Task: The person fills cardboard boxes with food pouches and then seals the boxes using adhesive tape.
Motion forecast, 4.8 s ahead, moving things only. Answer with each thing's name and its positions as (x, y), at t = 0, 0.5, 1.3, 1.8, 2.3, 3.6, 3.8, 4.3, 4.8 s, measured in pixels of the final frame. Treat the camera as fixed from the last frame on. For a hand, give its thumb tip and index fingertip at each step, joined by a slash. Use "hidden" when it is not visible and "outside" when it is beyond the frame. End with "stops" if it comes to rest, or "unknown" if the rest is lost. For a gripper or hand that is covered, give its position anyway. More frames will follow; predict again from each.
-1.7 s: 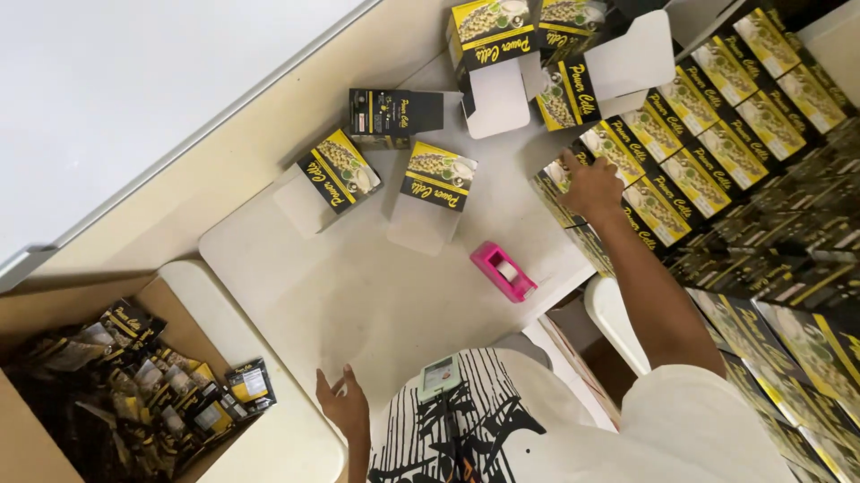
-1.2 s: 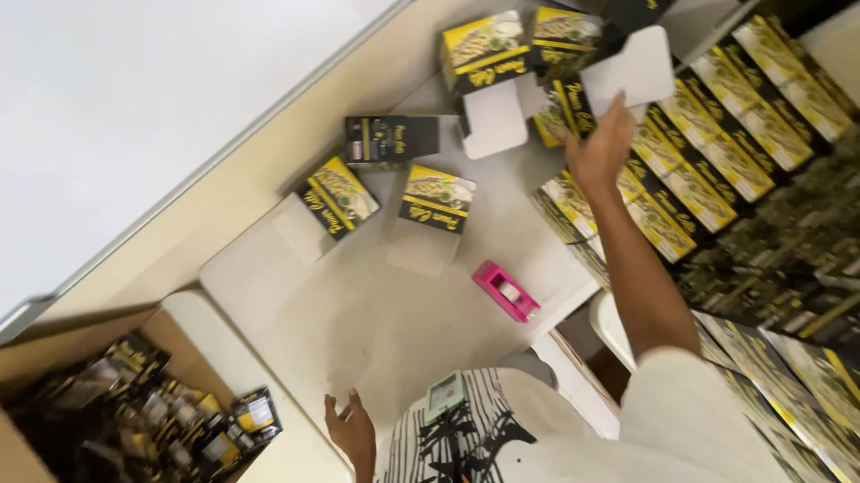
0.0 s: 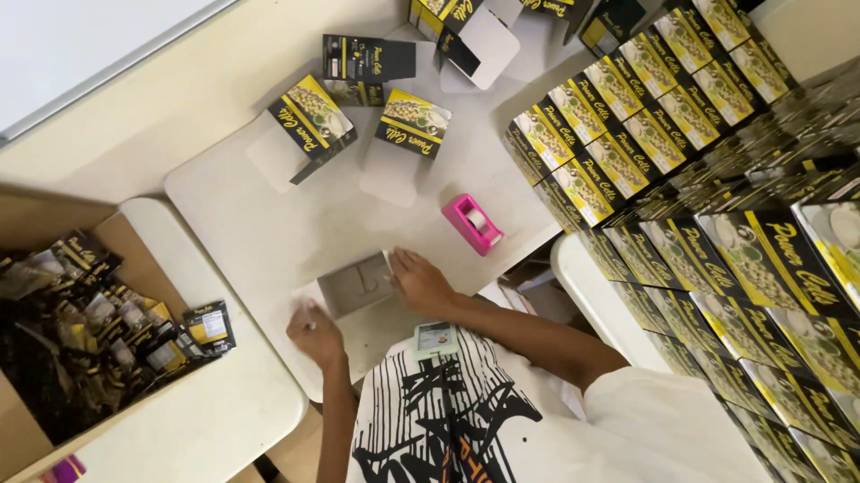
open box with white flaps: (356, 286) (371, 298) (365, 273) (330, 220) (319, 212) (305, 195) stops
pile of food pouches: (107, 322) (107, 322) (107, 322) (122, 356) (142, 356) (138, 341) (135, 336) (149, 321) (153, 310)
left hand: (311, 304)/(321, 322) (328, 281)/(339, 302) (320, 272)/(328, 268) (110, 399)/(84, 449) (158, 347)/(139, 380) (213, 342)/(187, 345) (209, 347)/(177, 354) (251, 313)/(226, 310) (110, 258)/(77, 256)
right hand: (388, 281)/(393, 252) (403, 287)/(396, 262) (378, 242)/(360, 241) (345, 191)/(335, 189) (327, 185)/(330, 185) (238, 329)/(219, 305) (263, 337)/(241, 313) (265, 288)/(246, 266) (219, 264)/(202, 236)

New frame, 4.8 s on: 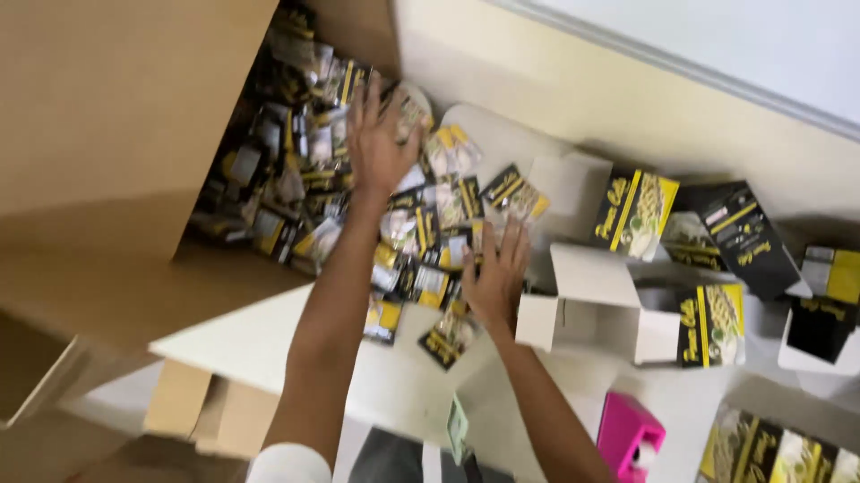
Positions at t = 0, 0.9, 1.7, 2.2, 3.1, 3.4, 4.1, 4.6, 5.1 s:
pile of food pouches: (370, 195) (364, 196) (394, 178) (405, 186) (391, 180) (395, 173) (398, 191) (384, 204) (399, 245)
left hand: (414, 133)/(399, 97) (353, 156)/(303, 129) (415, 101)/(398, 72) (408, 83)/(418, 79) (440, 156)/(429, 115) (436, 197)/(428, 159) (343, 296)/(313, 274) (396, 314)/(376, 279) (436, 402)/(437, 365)
right hand: (465, 248)/(488, 217) (481, 207)/(499, 187) (474, 182)/(496, 158) (470, 186)/(493, 164) (482, 168)/(507, 152) (489, 195)/(513, 172) (492, 159)/(533, 146) (436, 237)/(455, 209) (456, 395)/(478, 363)

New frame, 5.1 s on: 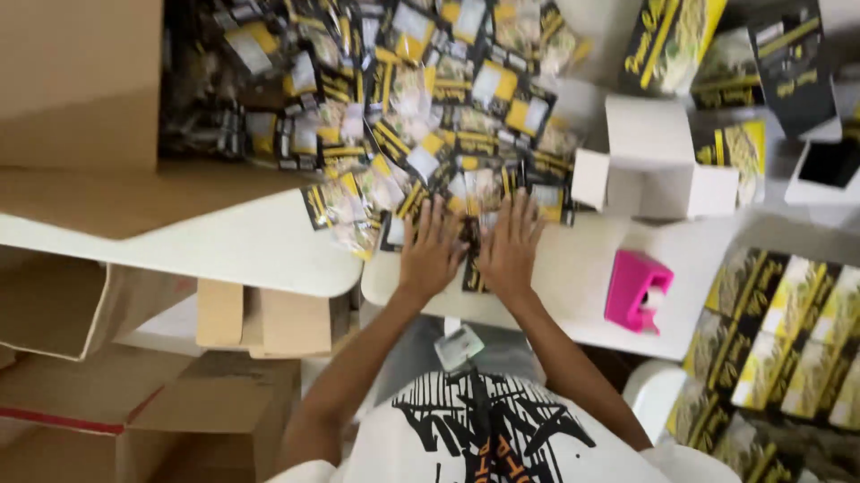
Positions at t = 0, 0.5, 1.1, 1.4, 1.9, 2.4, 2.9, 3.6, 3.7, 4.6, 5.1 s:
open box with white flaps: (649, 186) (649, 186) (649, 186) (649, 186) (649, 186) (603, 189) (596, 185) (651, 173) (634, 166) (607, 165) (607, 165)
black and yellow food pouch: (443, 225) (458, 267) (458, 288) (454, 290) (554, 238) (595, 205) hidden hidden hidden hidden hidden
black and yellow food pouch: (481, 268) (511, 285) (514, 296) (516, 303) (644, 245) (610, 211) hidden hidden hidden hidden hidden
black and yellow food pouch: hidden hidden hidden hidden hidden hidden hidden hidden hidden (474, 225) (457, 233)
black and yellow food pouch: hidden hidden hidden hidden hidden hidden hidden hidden hidden (531, 194) (541, 225)
left hand: (462, 251)/(458, 216) (456, 288)/(455, 264) (472, 325)/(470, 268) (449, 297)/(469, 258) (536, 231)/(540, 223) (586, 214)/(585, 209) (593, 219)/(586, 199) (613, 196)/(617, 191) (595, 191)/(598, 185) (465, 253)/(483, 233) (478, 253)/(462, 213)
right hand: (479, 240)/(496, 207) (496, 297)/(530, 274) (520, 306)/(524, 269) (524, 308)/(522, 276) (649, 269)/(633, 259) (618, 244)/(615, 211) (604, 221)/(596, 189) (648, 201)/(643, 184) (630, 199)/(621, 179) (528, 225)/(517, 202) (522, 245)/(553, 212)

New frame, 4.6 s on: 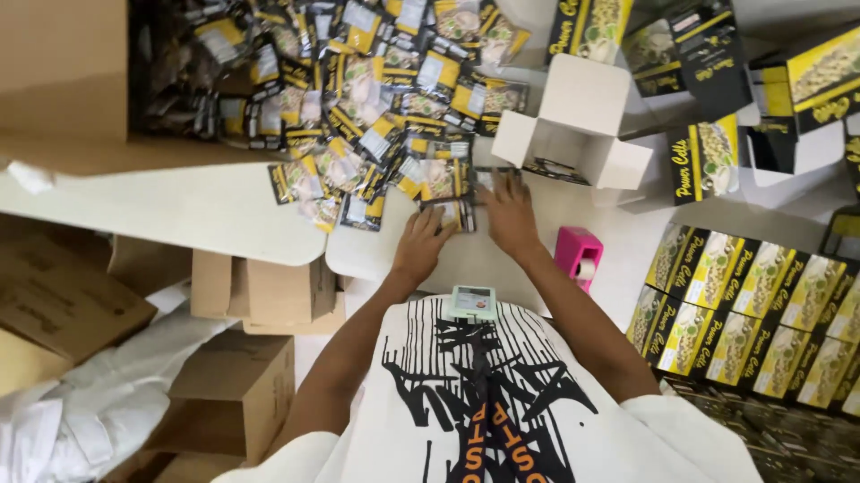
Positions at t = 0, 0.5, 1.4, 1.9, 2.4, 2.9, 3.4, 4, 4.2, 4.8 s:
black and yellow food pouch: (443, 216) (428, 224) (432, 234) (442, 241) (568, 131) hidden hidden hidden hidden hidden
black and yellow food pouch: (496, 184) (507, 213) (508, 224) (507, 222) (615, 136) hidden hidden hidden hidden hidden
black and yellow food pouch: hidden hidden hidden hidden hidden hidden (407, 194) (405, 225) (404, 228) (549, 140)
black and yellow food pouch: hidden (456, 180) (456, 180) (456, 180) (458, 188) (460, 196) (462, 204) (477, 232) (486, 236) (574, 147)
left hand: (436, 243)/(453, 224) (448, 243)/(432, 205) (440, 247)/(425, 208) (426, 230)/(435, 229) (541, 145)/(564, 131) (504, 174)/(510, 151) (409, 224)/(413, 200) (405, 230)/(411, 190) (402, 236)/(402, 199) (536, 168)/(556, 142)
right hand: (495, 213)/(482, 192) (491, 234)/(518, 200) (506, 245)/(506, 205) (517, 214)/(510, 211) (624, 151)/(619, 132) (537, 183)/(538, 151) (463, 229)/(451, 212) (479, 235)/(491, 200) (484, 247)/(494, 219) (606, 172)/(591, 140)

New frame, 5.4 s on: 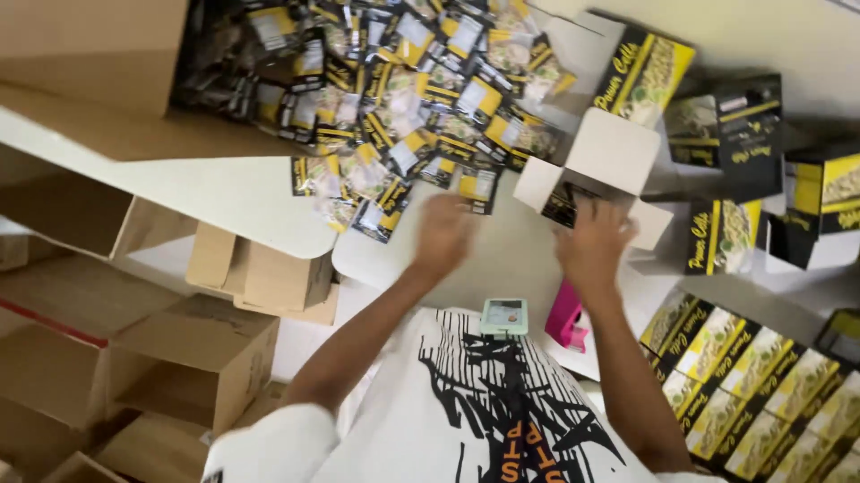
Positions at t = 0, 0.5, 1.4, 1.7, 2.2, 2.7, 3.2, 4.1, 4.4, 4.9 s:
black and yellow food pouch: hidden (428, 250) (427, 254) (404, 254) (453, 241) (590, 207) hidden hidden hidden hidden
black and yellow food pouch: hidden (436, 216) (459, 264) (470, 252) (465, 274) (652, 260) hidden hidden hidden hidden
black and yellow food pouch: (476, 186) (493, 226) (529, 282) (529, 282) (529, 282) (529, 282) (529, 282) (517, 268) (527, 278) (538, 293)
black and yellow food pouch: hidden hidden hidden hidden hidden hidden hidden (323, 175) (371, 209) (453, 267)
left hand: (475, 224)/(473, 212) (411, 261)/(423, 242) (426, 257)/(419, 224) (403, 249)/(394, 247) (440, 235)/(447, 228) (566, 212)/(584, 206) (544, 230)/(567, 195) (354, 202)/(333, 162) (348, 226)/(350, 189) (449, 279)/(464, 255)
right hand: (549, 236)/(566, 206) (496, 265)/(488, 244) (466, 267)/(457, 250) (481, 234)/(500, 233) (472, 274)/(477, 247) (655, 288)/(647, 258) (572, 249)/(585, 202) (510, 271)/(528, 252) (499, 278)/(531, 263) (517, 292)/(560, 288)

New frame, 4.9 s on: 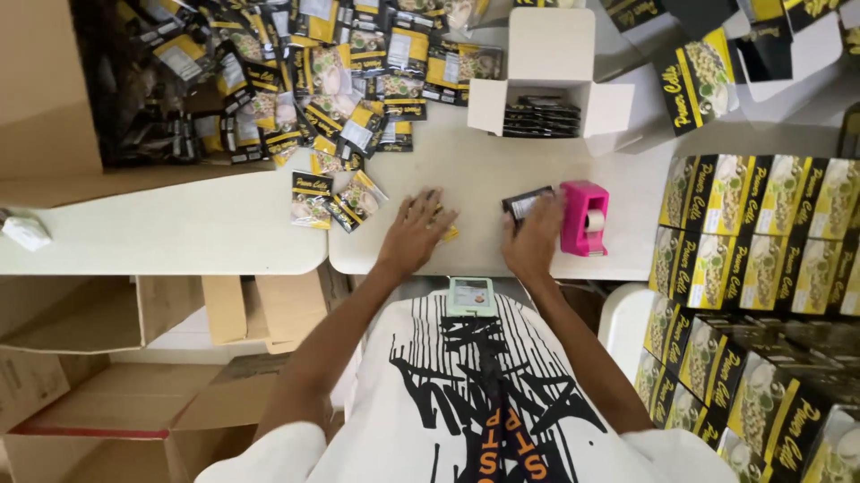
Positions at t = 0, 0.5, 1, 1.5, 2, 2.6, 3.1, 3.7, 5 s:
black and yellow food pouch: (529, 207) (503, 222) (494, 250) (572, 121) hidden hidden hidden hidden hidden
black and yellow food pouch: (438, 219) (440, 233) (414, 246) (513, 153) hidden hidden hidden hidden hidden
black and yellow food pouch: (312, 200) (312, 200) (312, 200) (312, 200) (312, 200) (303, 192) (368, 212) (395, 204) (529, 86)
black and yellow food pouch: (356, 201) (356, 201) (356, 201) (356, 201) (356, 201) (356, 201) (420, 208) (459, 215) (590, 142)
left hand: (440, 231)/(443, 202) (457, 240)/(432, 194) (426, 279)/(434, 244) (501, 168)/(509, 148) (531, 147)/(524, 92) (347, 172)/(333, 153) (377, 219)/(360, 200) (409, 244)/(420, 221) (513, 101)/(529, 84)
right hand: (510, 215)/(549, 193) (486, 237)/(523, 206) (492, 275)/(487, 251) (582, 143)/(580, 119) (557, 140)/(542, 86) (455, 163)/(454, 143) (414, 226)/(414, 209) (448, 238)/(457, 198) (605, 169)/(588, 143)

